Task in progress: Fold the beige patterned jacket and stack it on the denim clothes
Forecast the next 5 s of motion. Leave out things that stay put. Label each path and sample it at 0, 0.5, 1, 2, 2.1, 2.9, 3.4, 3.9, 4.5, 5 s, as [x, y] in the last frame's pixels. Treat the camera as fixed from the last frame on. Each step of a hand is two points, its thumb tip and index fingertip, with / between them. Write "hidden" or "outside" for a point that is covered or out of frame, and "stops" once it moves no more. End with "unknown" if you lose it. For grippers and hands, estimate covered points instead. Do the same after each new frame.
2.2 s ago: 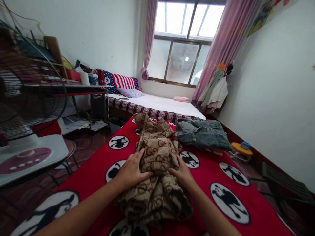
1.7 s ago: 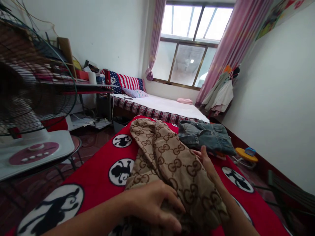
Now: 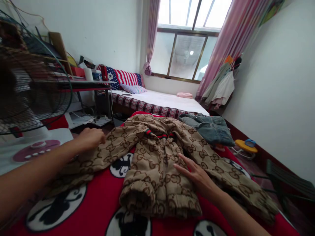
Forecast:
beige patterned jacket: [160, 157] [160, 155] [148, 177] [157, 168] [156, 167] [158, 164] [151, 166] [157, 168] [159, 171] [167, 171]
left hand: [100, 138]/[107, 141] [140, 175]/[145, 175] [85, 179]/[86, 182] [152, 151]/[151, 148] [151, 137]/[150, 129] [150, 132]/[150, 120] [113, 155]/[117, 152] [109, 99]/[110, 95] [93, 190]/[102, 163] [127, 191]/[138, 177]
right hand: [187, 175]/[174, 167] [195, 161]/[200, 163] [226, 205]/[217, 204] [192, 134]/[190, 133] [185, 129]/[185, 122] [174, 130]/[182, 120] [169, 175]/[166, 170] [164, 168]/[164, 168] [168, 156]/[165, 142] [187, 121]/[184, 117]

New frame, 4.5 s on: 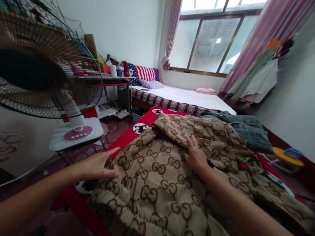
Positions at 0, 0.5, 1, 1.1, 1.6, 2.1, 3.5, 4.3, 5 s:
beige patterned jacket: [177, 167] [187, 168] [190, 164] [191, 162] [192, 153] [192, 152] [185, 164] [195, 165] [191, 165]
left hand: [119, 173]/[125, 151] [150, 179]/[159, 169] [172, 149]/[173, 144] [171, 150]/[171, 138] [176, 157]/[173, 139] [182, 162]/[182, 150] [151, 132]/[154, 129] [173, 154]/[180, 152] [156, 180]/[164, 179]
right hand: [187, 154]/[184, 139] [211, 119]/[207, 115] unknown

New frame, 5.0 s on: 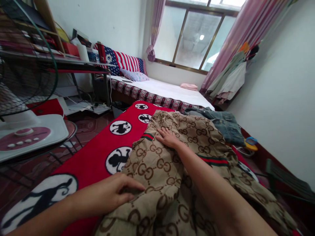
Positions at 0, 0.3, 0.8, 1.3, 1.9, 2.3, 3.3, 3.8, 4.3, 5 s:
beige patterned jacket: [177, 167] [179, 171] [181, 171] [178, 179] [172, 178] [169, 177] [162, 151] [162, 151] [162, 151] [160, 160]
left hand: [136, 196]/[146, 192] [165, 165]/[168, 154] [170, 171]/[171, 154] [165, 157]/[168, 143] [156, 151]/[162, 137] [155, 144]/[162, 142] [177, 172]/[180, 164] [178, 174]/[178, 165] [178, 173]/[177, 165] [157, 141]/[157, 136]
right hand: [156, 137]/[157, 130] [202, 146]/[196, 144] [257, 185]/[261, 190] [309, 83]/[292, 87] [218, 203]/[215, 188] [224, 235]/[218, 214] [191, 122]/[189, 115] [180, 123]/[180, 124] [180, 124]/[180, 122] [163, 135]/[168, 129]

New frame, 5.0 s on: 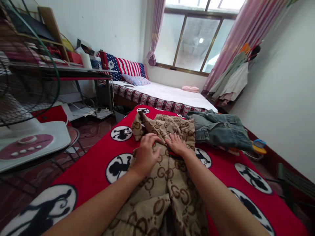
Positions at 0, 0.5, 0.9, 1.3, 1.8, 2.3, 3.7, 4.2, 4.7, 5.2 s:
beige patterned jacket: [162, 167] [160, 168] [176, 190] [172, 175] [170, 179] [165, 171] [165, 171] [170, 125] [171, 125] [162, 174]
left hand: [158, 148]/[159, 142] [138, 119]/[138, 115] [190, 184]/[236, 213] outside/[198, 230] outside [187, 182]/[184, 157] [123, 212]/[148, 209] unknown
right hand: [165, 140]/[170, 134] [184, 139]/[180, 135] unknown

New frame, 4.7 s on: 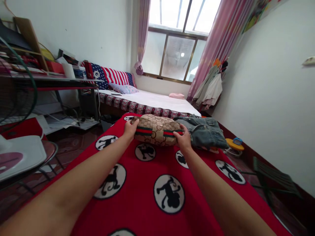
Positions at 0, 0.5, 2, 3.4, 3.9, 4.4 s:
beige patterned jacket: [157, 130] [150, 177] [151, 171] hidden [204, 124] [200, 123]
left hand: [139, 119]/[138, 120] [120, 168]/[118, 155] [137, 143]/[138, 141] [132, 141]/[130, 138] [131, 144]/[131, 144] unknown
right hand: [175, 131]/[180, 123] [194, 196]/[192, 189] outside/[142, 174] unknown

